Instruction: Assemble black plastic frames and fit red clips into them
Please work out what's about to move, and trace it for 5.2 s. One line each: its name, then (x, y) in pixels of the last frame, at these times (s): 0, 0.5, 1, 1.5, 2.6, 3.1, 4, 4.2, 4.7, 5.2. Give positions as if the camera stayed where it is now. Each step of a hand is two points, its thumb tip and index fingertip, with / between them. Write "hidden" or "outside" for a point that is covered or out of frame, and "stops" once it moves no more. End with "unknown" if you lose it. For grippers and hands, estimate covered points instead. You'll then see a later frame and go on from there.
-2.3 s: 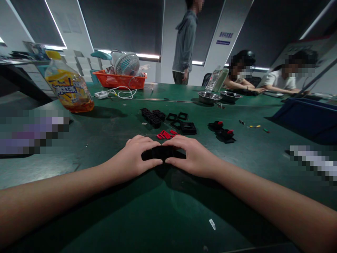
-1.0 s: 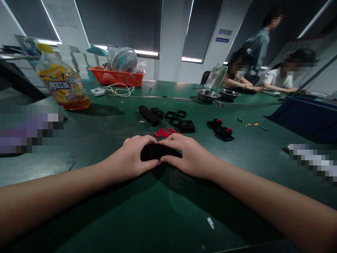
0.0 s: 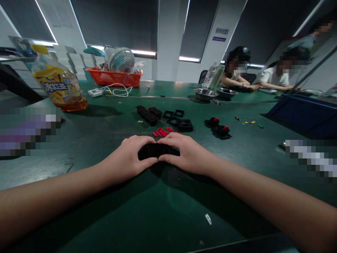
left hand: (157, 158)/(156, 147) (152, 158)/(156, 142) stops

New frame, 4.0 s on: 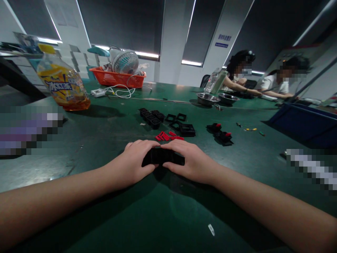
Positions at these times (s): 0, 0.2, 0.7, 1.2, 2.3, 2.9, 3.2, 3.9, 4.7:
left hand: (152, 163)/(159, 148) (152, 163)/(160, 148) (152, 163)/(159, 149) (152, 163)/(160, 149) (153, 163)/(159, 149) (154, 163)/(160, 149) (154, 163)/(160, 148) (154, 163)/(160, 149) (159, 164)/(159, 152)

